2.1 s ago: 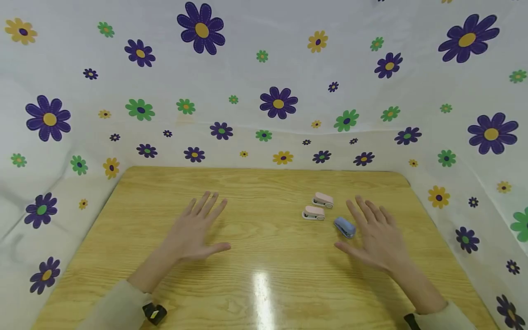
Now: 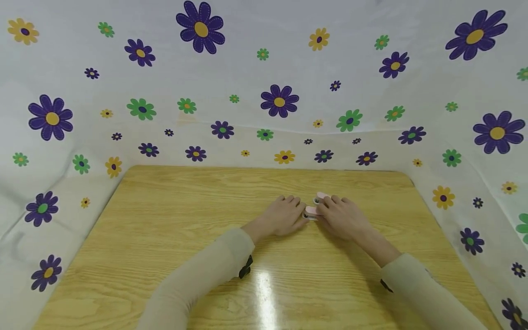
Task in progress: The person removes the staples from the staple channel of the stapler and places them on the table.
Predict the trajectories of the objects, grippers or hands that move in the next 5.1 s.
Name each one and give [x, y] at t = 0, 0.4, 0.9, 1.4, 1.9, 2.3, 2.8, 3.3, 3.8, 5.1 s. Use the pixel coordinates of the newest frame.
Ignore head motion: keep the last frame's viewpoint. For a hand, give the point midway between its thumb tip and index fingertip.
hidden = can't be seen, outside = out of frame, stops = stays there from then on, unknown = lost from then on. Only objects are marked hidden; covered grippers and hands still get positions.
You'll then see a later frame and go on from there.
pink mini stapler: [311, 213] [300, 215] [279, 215] [255, 218] [231, 219] [224, 218] [222, 219] stops
left hand: [306, 213] [296, 214] [277, 214] [254, 218] [232, 220] [225, 219] [223, 221] [220, 225] [223, 222] [223, 221]
right hand: [319, 213] [308, 216] [286, 216] [264, 219] [244, 219] [236, 219] [231, 215] [229, 220] stops

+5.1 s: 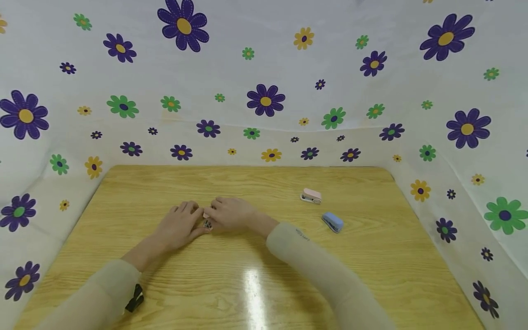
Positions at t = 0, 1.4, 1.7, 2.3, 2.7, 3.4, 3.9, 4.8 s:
right hand: [213, 220] [222, 192] [221, 192] [216, 204] [214, 208] [212, 215] [213, 217] [217, 248]

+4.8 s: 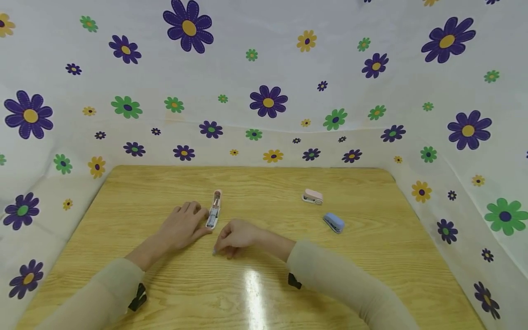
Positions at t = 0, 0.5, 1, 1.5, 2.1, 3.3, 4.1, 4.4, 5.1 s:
pink mini stapler: [313, 196] [313, 196] [313, 196] [313, 196] [313, 196] [309, 197] [295, 204] [287, 207] [264, 216]
left hand: [214, 220] [213, 220] [212, 221] [233, 221] [279, 211] [304, 197] [293, 203] [286, 206] [263, 218]
right hand: [219, 247] [218, 252] [235, 239] [275, 218] [315, 200] [316, 198] [300, 202] [292, 205] [269, 213]

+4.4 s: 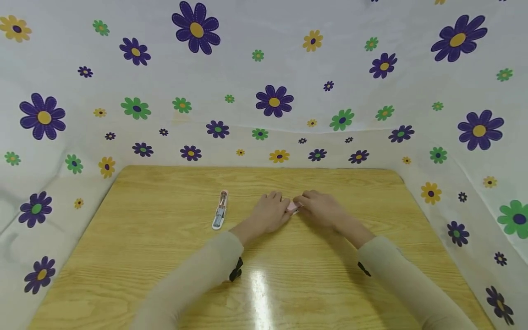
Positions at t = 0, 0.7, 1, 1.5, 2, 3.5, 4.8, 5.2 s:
pink mini stapler: [292, 207] [269, 216] [261, 220] [259, 222] [258, 225] [258, 223] [260, 219] [260, 219]
left hand: [291, 206] [269, 217] [261, 222] [256, 226] stops
right hand: [298, 205] [274, 212] [266, 215] [265, 216] [261, 223] [262, 214] [267, 199] [266, 212]

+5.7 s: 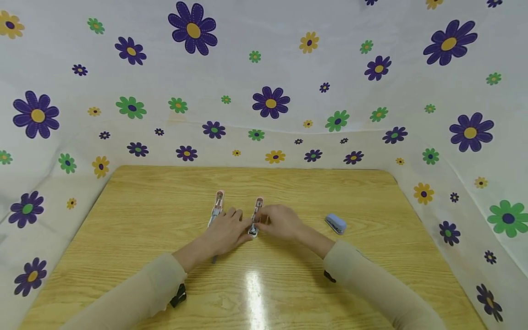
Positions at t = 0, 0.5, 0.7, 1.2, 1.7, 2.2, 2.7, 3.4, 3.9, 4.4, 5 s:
strip of staples: hidden hidden hidden hidden [259, 243] [257, 257] [256, 259] [256, 259] hidden hidden hidden
left hand: [255, 228] [254, 229] [254, 230] [254, 229] [253, 230] [253, 231] [254, 230] [293, 232] [323, 230] [329, 227] [322, 228]
right hand: [257, 223] [257, 225] [257, 225] [257, 224] [264, 235] [261, 252] [269, 244] [328, 220] [341, 221] [340, 224] [329, 228]

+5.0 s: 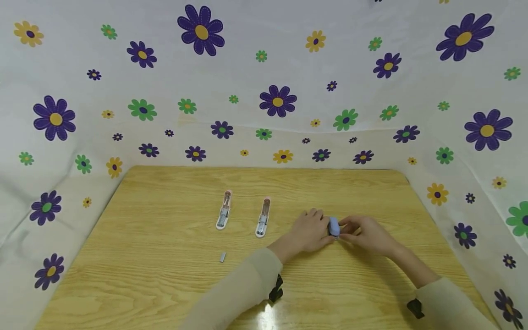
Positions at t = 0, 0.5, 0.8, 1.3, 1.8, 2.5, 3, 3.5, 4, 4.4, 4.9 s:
blue mini stapler: [334, 227] [324, 229] [317, 232] [316, 232] [316, 232] [316, 230] [317, 224] stops
left hand: [330, 229] [320, 230] [311, 232] stops
right hand: [337, 228] [327, 232] [322, 235] [318, 232] [318, 233] [321, 223] [325, 213] [323, 215] [318, 224] [316, 228] [315, 230]

